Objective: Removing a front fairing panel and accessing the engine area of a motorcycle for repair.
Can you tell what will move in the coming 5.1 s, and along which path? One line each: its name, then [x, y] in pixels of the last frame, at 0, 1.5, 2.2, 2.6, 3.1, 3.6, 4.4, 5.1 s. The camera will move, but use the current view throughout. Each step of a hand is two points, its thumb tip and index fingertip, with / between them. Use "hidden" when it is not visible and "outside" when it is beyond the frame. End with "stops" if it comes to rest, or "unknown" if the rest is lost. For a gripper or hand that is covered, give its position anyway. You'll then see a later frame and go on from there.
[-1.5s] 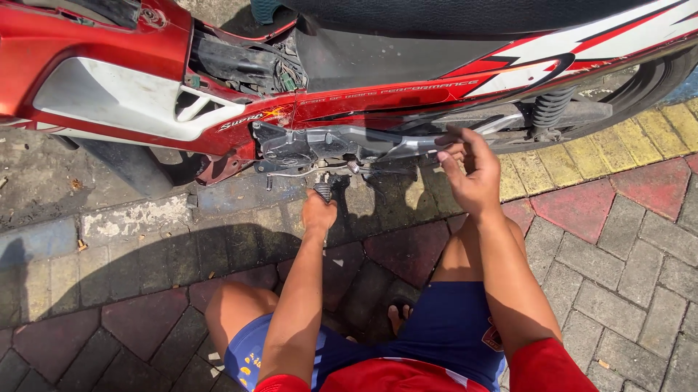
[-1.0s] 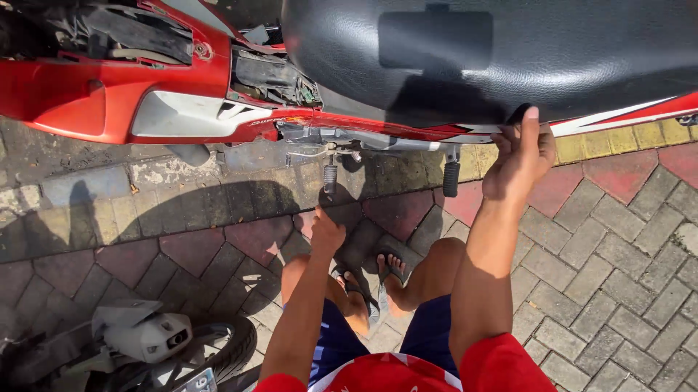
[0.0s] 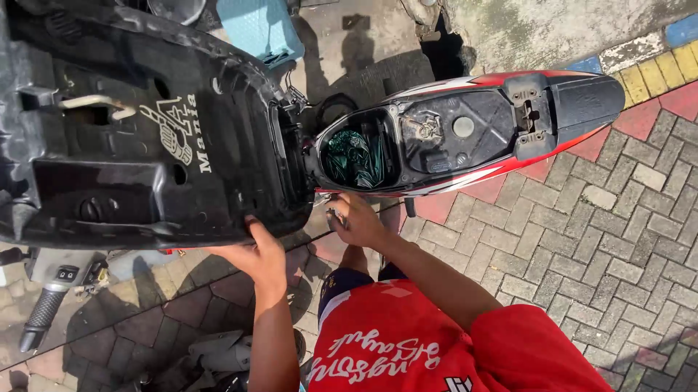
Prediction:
black motorcycle seat: [147, 131] [227, 238] stops
crumpled shiny green cloth: [353, 158] [464, 109] [467, 108] [468, 110] [453, 98] [454, 100] [452, 98] [500, 96]
lime green plastic scoop: hidden [347, 159] [354, 161] [426, 144] [416, 157] stops
black plastic battery cover: hidden [376, 147] [376, 147] [376, 147] [373, 141] [363, 151] [367, 140] [430, 98]
left hand: [257, 216]/[197, 213] [367, 175]/[361, 170] [359, 173]/[351, 172] [420, 162]/[412, 142] [395, 152]/[387, 144] [364, 167]/[355, 161] [376, 157]/[367, 149] [440, 134]/[435, 118]
right hand: [329, 212]/[328, 201] [454, 151]/[448, 106] [444, 159]/[450, 108] [446, 161]/[450, 110] [420, 151]/[438, 98] [426, 155]/[438, 100] [424, 146]/[439, 100] [445, 159]/[445, 130]

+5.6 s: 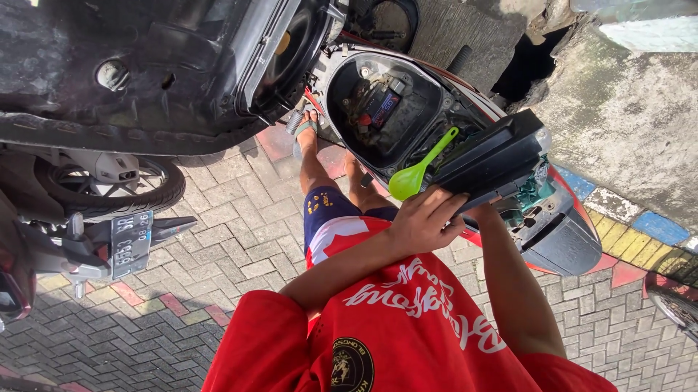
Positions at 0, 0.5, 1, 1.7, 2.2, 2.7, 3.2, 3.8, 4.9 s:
crumpled shiny green cloth: [528, 191] [527, 175] [526, 175] [524, 176] [493, 167] stops
black plastic battery cover: [489, 160] [473, 148] [472, 149] [469, 148] [415, 117] [385, 107] [389, 105] stops
left hand: [455, 211]/[469, 198] [443, 202]/[454, 190] [445, 200]/[451, 187] [441, 201]/[449, 187] [394, 165]/[402, 150] [387, 138]/[386, 125] [394, 131]/[391, 117] [392, 132]/[389, 116] [387, 134]/[384, 120]
right hand: [443, 204]/[457, 187] [448, 204]/[454, 198] [441, 195]/[450, 196] [439, 193]/[450, 193] [434, 196]/[456, 195] [428, 193]/[475, 159] [428, 191]/[481, 154] [424, 188]/[489, 151] [425, 185]/[494, 144]

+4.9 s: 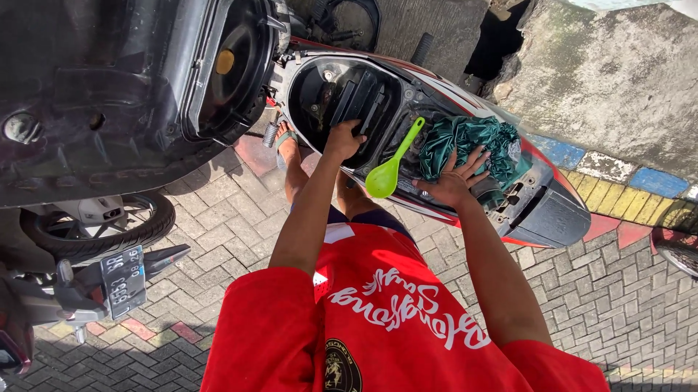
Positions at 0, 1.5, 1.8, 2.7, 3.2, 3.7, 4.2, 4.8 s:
left hand: [363, 135]/[359, 121] [359, 140]/[359, 132] [364, 144]/[363, 137] [362, 140]/[362, 132] [361, 136]/[358, 128] [359, 135]/[353, 126] [365, 139]/[358, 131] [371, 147]/[364, 139]
right hand: [401, 181]/[464, 130] [416, 182]/[465, 140] [416, 182]/[463, 139] [418, 181]/[464, 139] [387, 156]/[392, 139] [366, 150]/[373, 143] [380, 134]/[384, 131] [437, 112]/[443, 107]

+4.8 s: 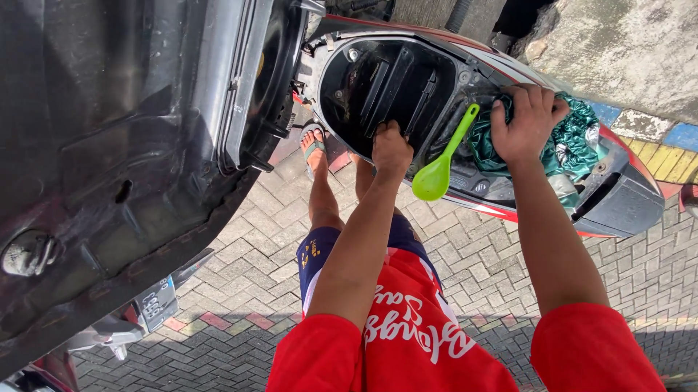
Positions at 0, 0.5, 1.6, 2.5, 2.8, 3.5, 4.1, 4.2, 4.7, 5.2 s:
black plastic battery cover: [401, 93] [403, 98] [394, 100] [395, 97] [389, 100] [390, 94] [398, 92] stops
left hand: [407, 139]/[398, 129] [400, 141]/[396, 137] [415, 96]/[410, 86] [401, 100]/[401, 90] [376, 107]/[375, 106] [389, 102]/[382, 102] [416, 106]/[397, 94] [409, 108]/[392, 95] [410, 95]/[408, 90] [418, 94]/[417, 91]
right hand: [501, 101]/[506, 93] [485, 93]/[498, 89] stops

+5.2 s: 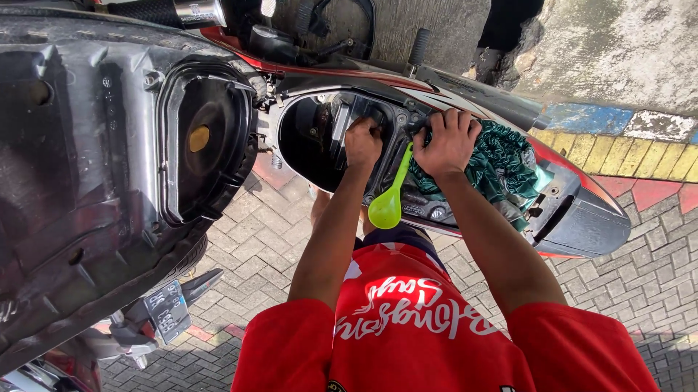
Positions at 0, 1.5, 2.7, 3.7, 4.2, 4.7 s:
crumpled shiny green cloth: [493, 166] [488, 166] [479, 163] [475, 169] [481, 161] [342, 149]
lime green plastic scoop: [393, 193] [393, 193] [390, 217] outside stops
black plastic battery cover: [358, 125] [360, 131] [359, 144] [359, 144] [359, 144] hidden
left hand: [378, 128]/[376, 127] [363, 133]/[374, 106] [294, 209]/[301, 203] [277, 209]/[285, 201] [268, 230]/[274, 218] [156, 337]/[155, 322]
right hand: [424, 130]/[434, 128] [423, 129]/[432, 127] [387, 194]/[402, 182] [448, 216]/[521, 174] [472, 206]/[507, 174] [355, 202]/[350, 184]

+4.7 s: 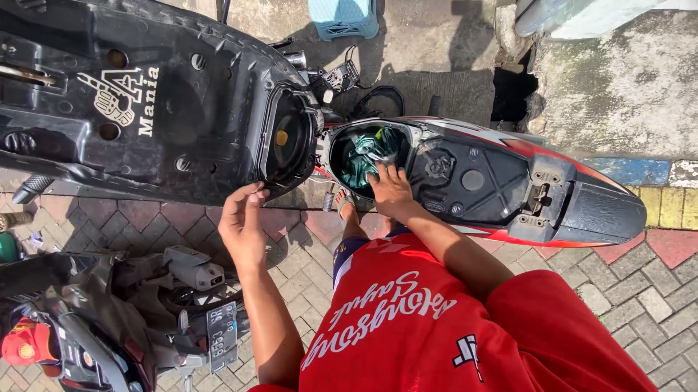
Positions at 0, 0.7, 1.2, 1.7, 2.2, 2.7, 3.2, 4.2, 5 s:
black motorcycle seat: [147, 103] [137, 103] [320, 79] [459, 180] [459, 174] [440, 186] [445, 180] stops
left hand: [247, 195]/[249, 186] [165, 150]/[61, 186] [339, 197]/[277, 227] [395, 244]/[384, 206] [293, 330]/[288, 325] [400, 245]/[390, 231] [412, 249]/[401, 236] [352, 273]/[338, 259] [205, 301]/[196, 285]
right hand: [380, 194]/[374, 174] [384, 188]/[389, 183] [361, 230]/[385, 162] [456, 236]/[497, 229] [513, 224]/[517, 219] [535, 205]/[546, 192] [479, 198]/[505, 166] [472, 185]/[494, 159] [343, 221]/[360, 194]

